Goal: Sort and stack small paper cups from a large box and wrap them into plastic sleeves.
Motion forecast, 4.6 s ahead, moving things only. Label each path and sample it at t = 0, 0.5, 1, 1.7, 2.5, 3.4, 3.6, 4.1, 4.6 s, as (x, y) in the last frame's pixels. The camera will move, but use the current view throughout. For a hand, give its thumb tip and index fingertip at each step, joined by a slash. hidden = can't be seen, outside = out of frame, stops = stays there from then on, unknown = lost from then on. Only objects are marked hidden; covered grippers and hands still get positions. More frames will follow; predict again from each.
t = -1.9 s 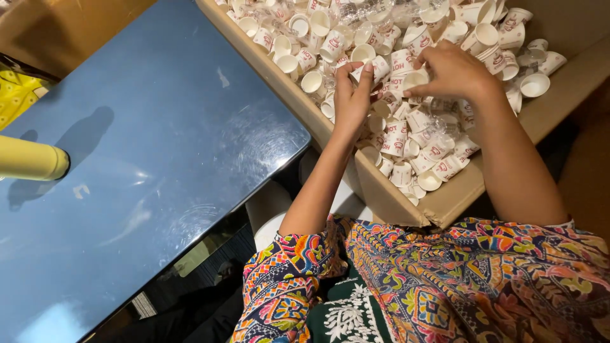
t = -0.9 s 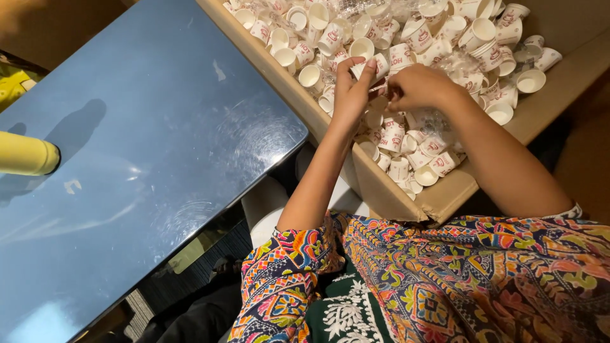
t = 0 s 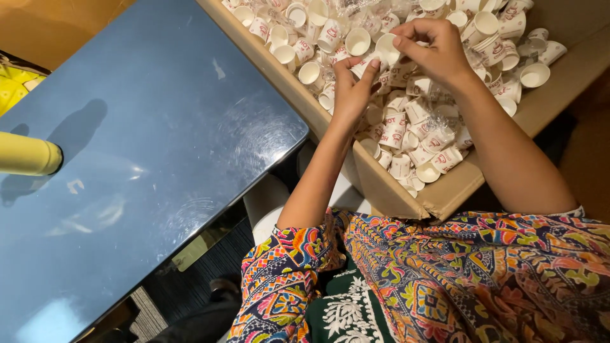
stack of nested paper cups: (367, 66) (374, 62) (373, 62) (374, 62) (376, 61) (378, 61) (384, 61) (387, 69) (374, 59)
white paper cup with red print: hidden hidden (416, 32) (411, 54) (385, 56) hidden hidden hidden hidden
white paper cup with red print: hidden hidden hidden hidden hidden hidden hidden (410, 48) (391, 43)
left hand: (376, 62)/(361, 61) (376, 61)/(371, 51) (373, 59)/(369, 53) (374, 60)/(372, 54) (373, 58)/(373, 52) (377, 60)/(376, 52) (382, 60)/(378, 52) (385, 65)/(383, 57) (370, 57)/(366, 53)
right hand: (397, 40)/(402, 47) (399, 39)/(391, 37) (417, 70)/(408, 46) (410, 66)/(413, 42) (400, 48)/(405, 46) (412, 35)/(410, 40) (423, 19)/(415, 23) (411, 65)/(416, 57) (406, 41)/(407, 43)

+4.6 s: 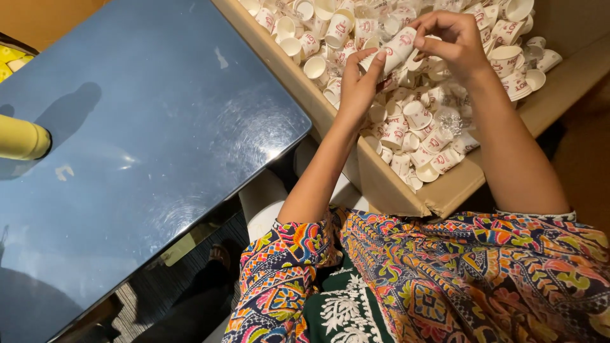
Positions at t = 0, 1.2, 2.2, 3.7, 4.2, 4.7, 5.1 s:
stack of nested paper cups: (384, 57) (390, 59) (385, 57) (399, 123) (394, 138) hidden hidden
white paper cup with red print: (403, 42) (403, 55) hidden hidden hidden hidden hidden
left hand: (381, 55)/(376, 51) (389, 55)/(382, 46) (391, 52)/(386, 48) (402, 137)/(393, 112) (396, 149)/(391, 127) (390, 152)/(390, 138) (392, 137)/(391, 121)
right hand: (419, 41)/(420, 43) (414, 55)/(413, 18) (416, 65)/(405, 35) unknown

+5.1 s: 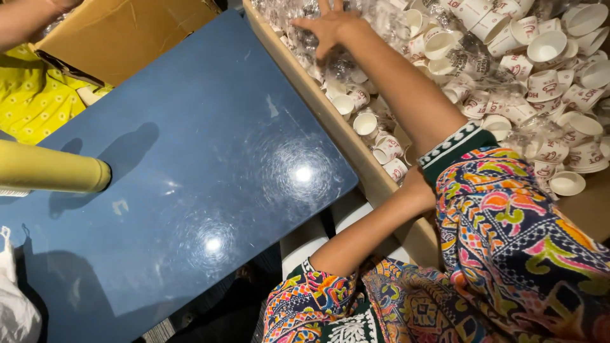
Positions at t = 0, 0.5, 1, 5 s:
stack of nested paper cups: hidden hidden (471, 179) (488, 173)
bunch of clear plastic sleeves: (313, 33) hidden hidden outside
left hand: (458, 182)/(458, 163) (464, 200)/(462, 171) (472, 194)/(471, 166) (490, 193)/(486, 165)

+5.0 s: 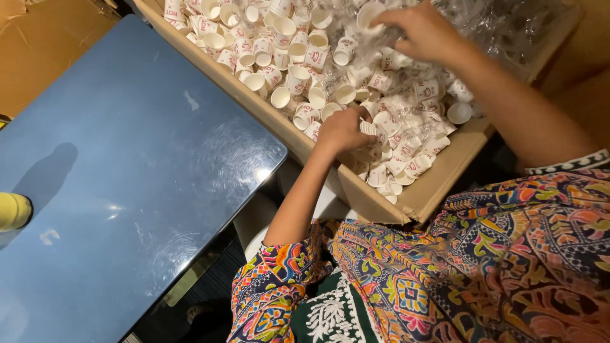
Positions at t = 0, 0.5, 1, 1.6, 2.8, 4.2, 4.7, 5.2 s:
stack of nested paper cups: (369, 128) (367, 125) (354, 97) (341, 81) (351, 93) (351, 96) (359, 96) (357, 89)
white paper cup with red print: hidden hidden hidden hidden (352, 52) (353, 82) hidden hidden
left hand: (374, 142)/(367, 122) (374, 138)/(364, 120) (366, 101)/(351, 87) (345, 79)/(341, 74) (353, 86)/(357, 99) (349, 84)/(347, 93) (358, 86)/(354, 98) (355, 84)/(352, 96)

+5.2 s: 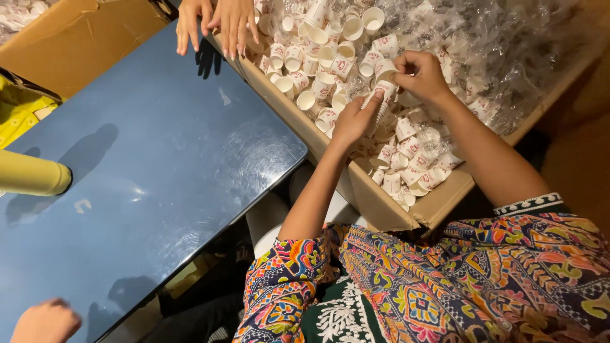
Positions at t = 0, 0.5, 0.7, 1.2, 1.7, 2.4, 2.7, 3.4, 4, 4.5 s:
stack of nested paper cups: (381, 100) (379, 102) (381, 103) (380, 101) (380, 103) (375, 124) (373, 127) (369, 124) (373, 122) (375, 122)
white paper cup with red print: (387, 72) (384, 74) (386, 74) (384, 88) hidden hidden hidden hidden hidden hidden
left hand: (380, 95)/(375, 107) (377, 95)/(372, 103) (377, 96)/(371, 104) (378, 93)/(377, 105) (378, 94)/(377, 105) (376, 114)/(372, 126) (374, 117)/(372, 129) (369, 113)/(368, 127) (372, 114)/(372, 115) (374, 113)/(372, 117)
right hand: (394, 77)/(402, 78) (392, 81)/(401, 77) (393, 82)/(401, 75) (404, 75)/(399, 72) (378, 120)/(375, 105) (396, 97)/(404, 92) (396, 100)/(401, 94) (393, 94)/(402, 96) (392, 91)/(387, 90) (396, 100)/(396, 96)

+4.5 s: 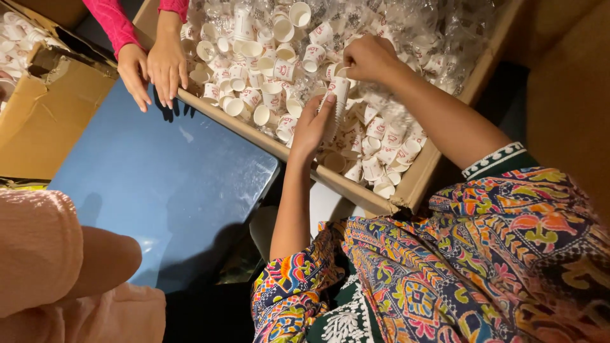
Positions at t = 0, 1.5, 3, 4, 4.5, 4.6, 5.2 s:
stack of nested paper cups: (335, 103) (334, 101) (328, 95) stops
white paper cup with red print: hidden hidden hidden hidden (345, 64) (343, 38) (330, 65)
left hand: (330, 96)/(332, 98) (329, 95)/(332, 98) (322, 89)/(326, 85) (323, 88)/(322, 81) (321, 88)/(322, 83) (323, 88)/(323, 84) (320, 84)/(325, 78)
right hand: (355, 70)/(354, 65) (349, 59)/(352, 51) (336, 101)/(333, 82) (358, 79)/(345, 60) (345, 83)/(338, 54) (337, 62)/(337, 40) (333, 46)/(333, 55)

